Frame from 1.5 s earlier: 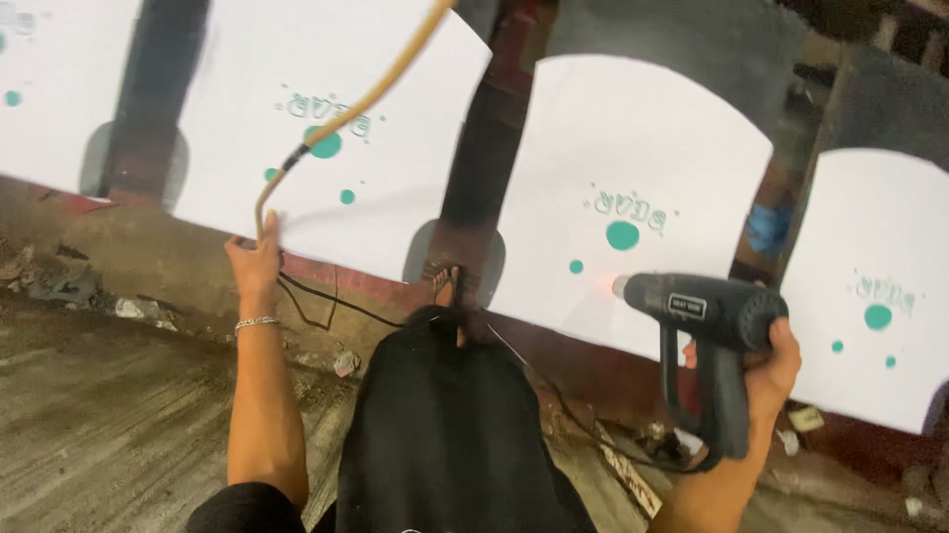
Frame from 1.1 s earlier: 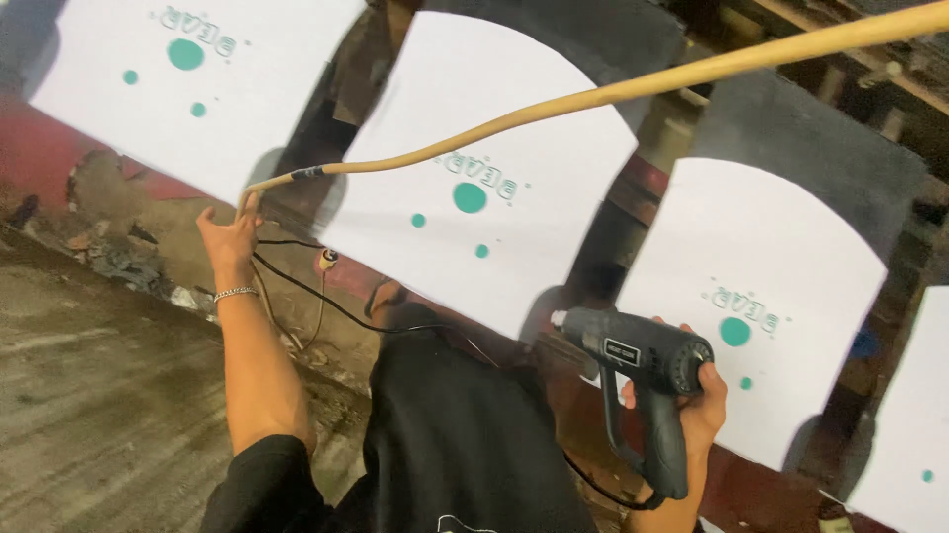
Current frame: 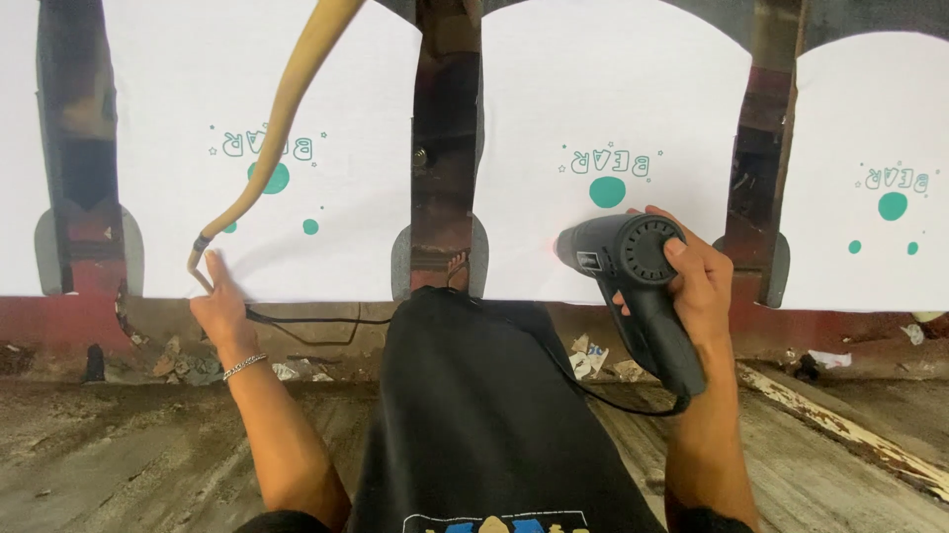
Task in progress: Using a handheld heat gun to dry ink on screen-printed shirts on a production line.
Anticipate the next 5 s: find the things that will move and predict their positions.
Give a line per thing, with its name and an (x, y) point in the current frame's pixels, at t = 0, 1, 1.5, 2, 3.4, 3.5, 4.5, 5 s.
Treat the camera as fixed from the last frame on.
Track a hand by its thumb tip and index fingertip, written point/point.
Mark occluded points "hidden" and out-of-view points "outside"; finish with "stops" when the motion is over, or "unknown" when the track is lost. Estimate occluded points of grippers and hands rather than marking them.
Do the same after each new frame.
black heat gun: (635, 274) (693, 219) (707, 197) (683, 208) (694, 154) (704, 147) (755, 135) (740, 202)
tan extension cable: (273, 145) (275, 131) (289, 130) (301, 128) (306, 137) (302, 134) (270, 131) (259, 138)
left hand: (206, 255)/(224, 279) (214, 250)/(209, 287) (216, 251)/(212, 284) (218, 258)/(208, 290) (216, 253)/(210, 281) (217, 255)/(210, 283) (215, 249)/(200, 294) (213, 248)/(199, 291)
right hand: (676, 238)/(652, 207) (741, 179)/(711, 197) (759, 174)/(734, 196) (735, 172)/(708, 186) (741, 119)/(715, 146) (753, 114)/(725, 135) (819, 110)/(787, 132) (799, 170)/(768, 180)

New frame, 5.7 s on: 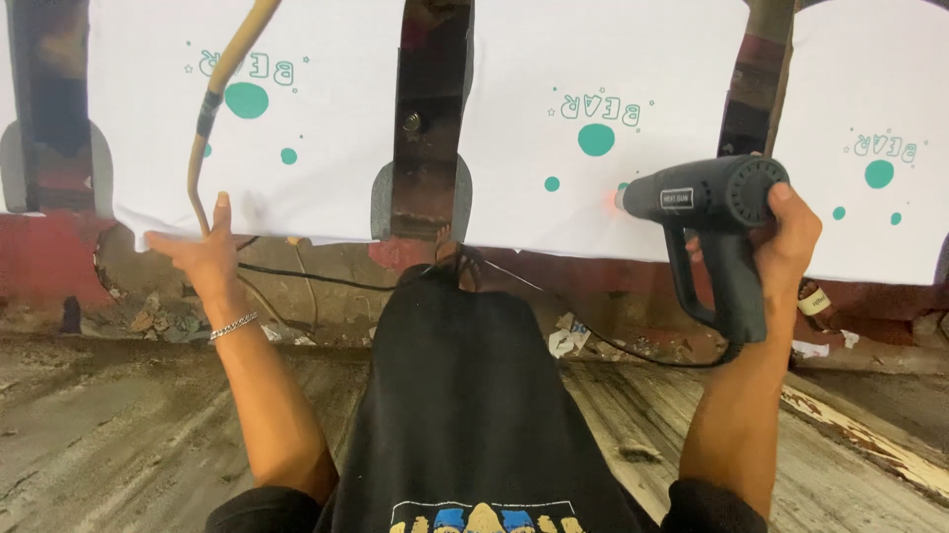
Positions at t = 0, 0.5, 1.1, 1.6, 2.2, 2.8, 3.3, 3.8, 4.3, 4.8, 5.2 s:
black heat gun: (716, 215) (667, 202) (172, 141) (173, 157) (208, 113) (200, 79) (192, 87) (237, 77) (234, 123) (283, 152) (272, 170)
tan extension cable: (214, 98) (257, 149) (182, 111) (194, 83) (170, 24) (211, 35) (218, 44) (226, 39) (224, 43) (205, 56) (206, 49)
left hand: (222, 197)/(145, 239) (145, 253)/(136, 257) outside outside outside outside outside outside outside outside outside
right hand: (778, 189)/(750, 187) (728, 174)/(674, 176) (148, 111)/(194, 97) (155, 113)/(203, 98) (208, 84)/(229, 81) (198, 30)/(229, 65) (184, 24)/(216, 60) (248, 43)/(259, 67) (238, 75)/(258, 101) (292, 126)/(312, 142) (270, 131)/(309, 147)

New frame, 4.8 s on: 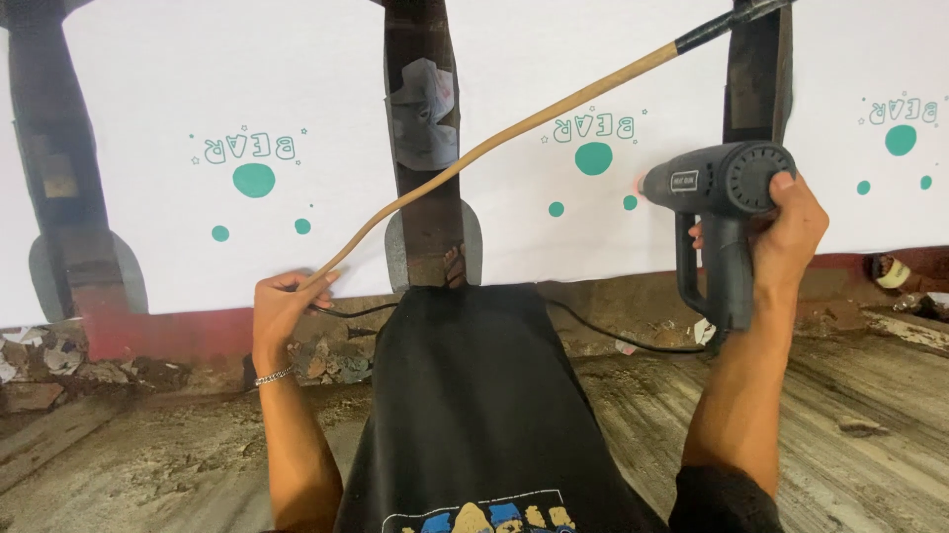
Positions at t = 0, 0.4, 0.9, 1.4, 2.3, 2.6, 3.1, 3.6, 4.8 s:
black heat gun: (721, 201) (725, 220) (639, 136) (633, 109) (690, 93) (718, 116) (745, 93) (743, 106) (174, 239)
tan extension cable: (534, 120) (532, 114) (576, 95) (561, 99) (596, 73) (616, 61) (618, 55) (612, 77) (211, 427)
left hand: (336, 277)/(331, 286) (335, 275)/(330, 286) (340, 270)/(324, 290) (340, 269)/(327, 288) (336, 268)/(324, 288) (339, 268)/(327, 288) (336, 265)/(328, 283) (335, 270)/(331, 286) (101, 456)/(56, 468)
right hand: (773, 180)/(747, 188) (778, 189)/(749, 194) (698, 98)/(676, 105) (666, 69)/(640, 74) (745, 66)/(721, 73) (755, 66)/(743, 47) (795, 36)/(767, 28) (800, 60)/(771, 88) (142, 220)/(189, 181)

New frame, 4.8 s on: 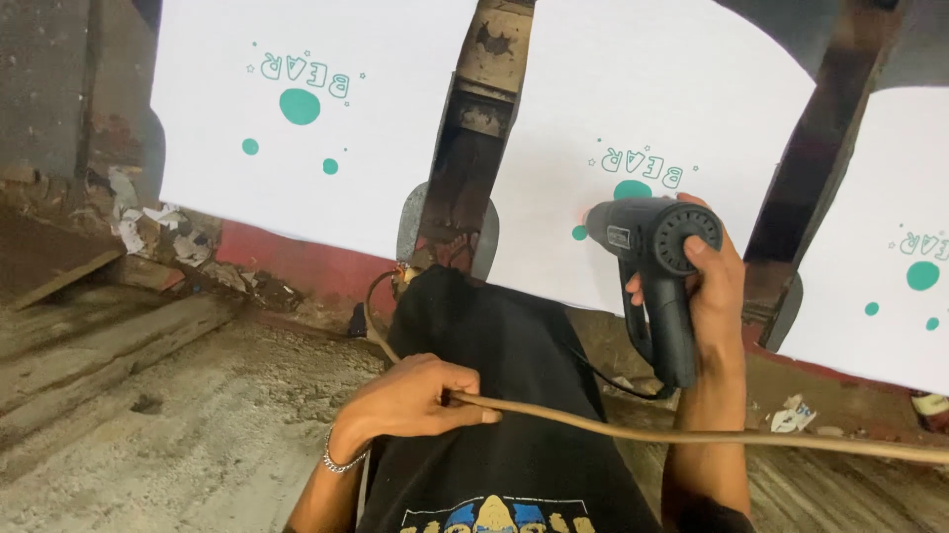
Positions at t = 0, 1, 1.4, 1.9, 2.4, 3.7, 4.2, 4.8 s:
black heat gun: (657, 259) (705, 226) (704, 228) (721, 231) (670, 213) (721, 191) (759, 195) (788, 186)
tan extension cable: (638, 434) (603, 402) (605, 402) (609, 396) (600, 404) (608, 398) (606, 402) (609, 406)
left hand: (492, 418)/(451, 416) (451, 388)/(410, 381) (447, 384)/(407, 377) (446, 381)/(406, 374) (444, 387)/(402, 378) (452, 386)/(406, 376) (449, 388)/(405, 381) (455, 393)/(411, 383)
right hand: (679, 245)/(668, 208) (744, 197)/(724, 192) (748, 203)/(723, 199) (768, 216)/(726, 214) (717, 191)/(697, 170) (767, 159)/(736, 164) (806, 171)/(775, 174) (853, 168)/(793, 164)

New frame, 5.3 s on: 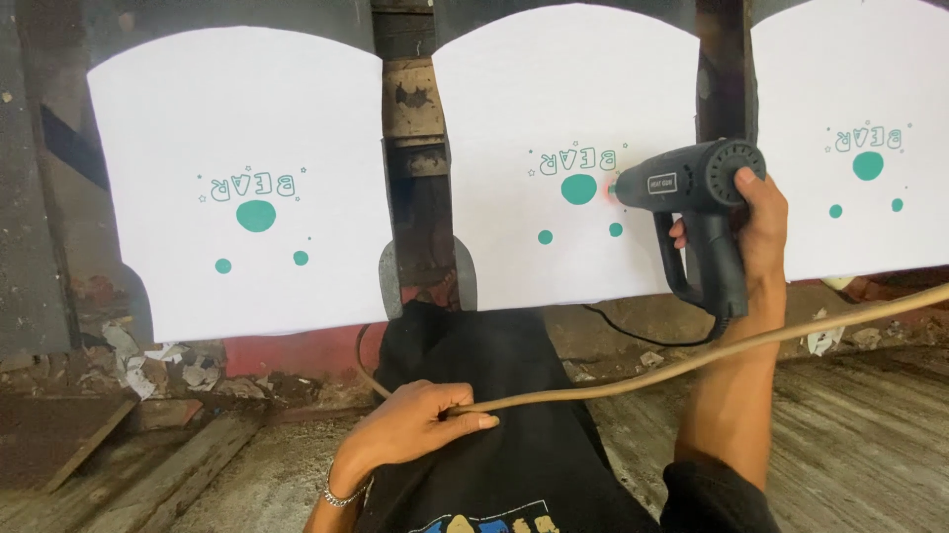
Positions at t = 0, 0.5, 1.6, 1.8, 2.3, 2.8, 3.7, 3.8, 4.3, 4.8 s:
black heat gun: (697, 200) (700, 256) (279, 299) (199, 294) (159, 311) (158, 314) (263, 319) (258, 301) (298, 298) (283, 300)
tan extension cable: (635, 383) (649, 383) (352, 483) (295, 503) outside (127, 528) (190, 500) (191, 506) stops
right hand: (734, 170)/(696, 175) (731, 233)/(709, 204) (286, 260)/(277, 239) (193, 258)/(215, 235) (147, 275)/(179, 256) (137, 277)/(180, 257) (255, 284)/(287, 263) (249, 269)/(285, 255) (299, 267)/(327, 246) (275, 271)/(315, 254)

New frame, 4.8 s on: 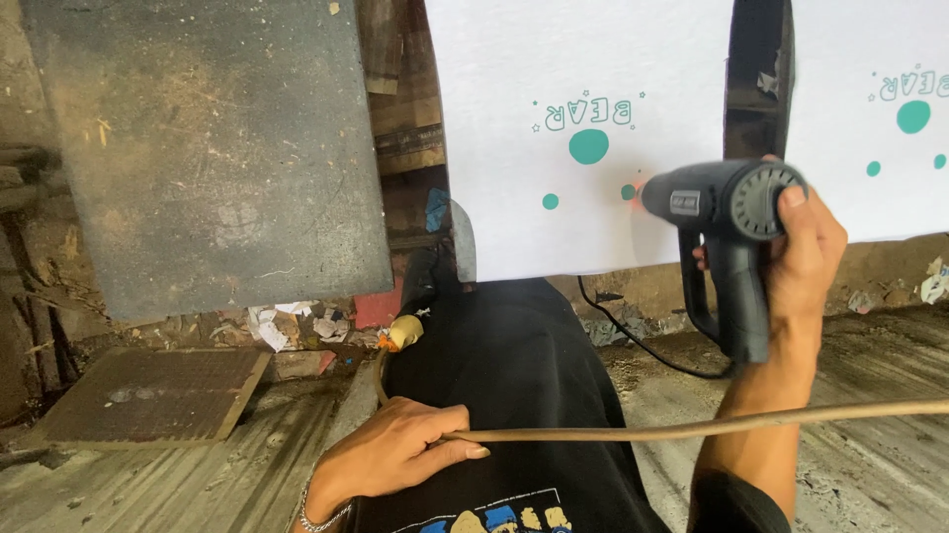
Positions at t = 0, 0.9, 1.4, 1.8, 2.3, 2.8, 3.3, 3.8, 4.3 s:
black heat gun: (727, 227) (674, 169) (689, 161) (690, 178) (636, 127) (622, 115) (635, 122) (688, 101) (714, 106)
tan extension cable: (638, 434) (645, 418) (638, 413) (637, 410) (644, 411) (647, 401) (651, 397) (651, 400) (652, 389)
left hand: (481, 450)/(440, 453) (476, 437)/(440, 445) (477, 432)/(445, 441) (477, 430)/(438, 439) (484, 434)/(447, 444) (486, 428)/(461, 439) (490, 424)/(457, 435) stops
right hand: (788, 190)/(752, 178) (732, 124)/(695, 122) (744, 103)/(697, 123) (740, 121)/(693, 133) (687, 72)/(649, 90) (656, 46)/(617, 65) (678, 46)/(648, 92) (739, 31)/(706, 72) (776, 35)/(731, 79)

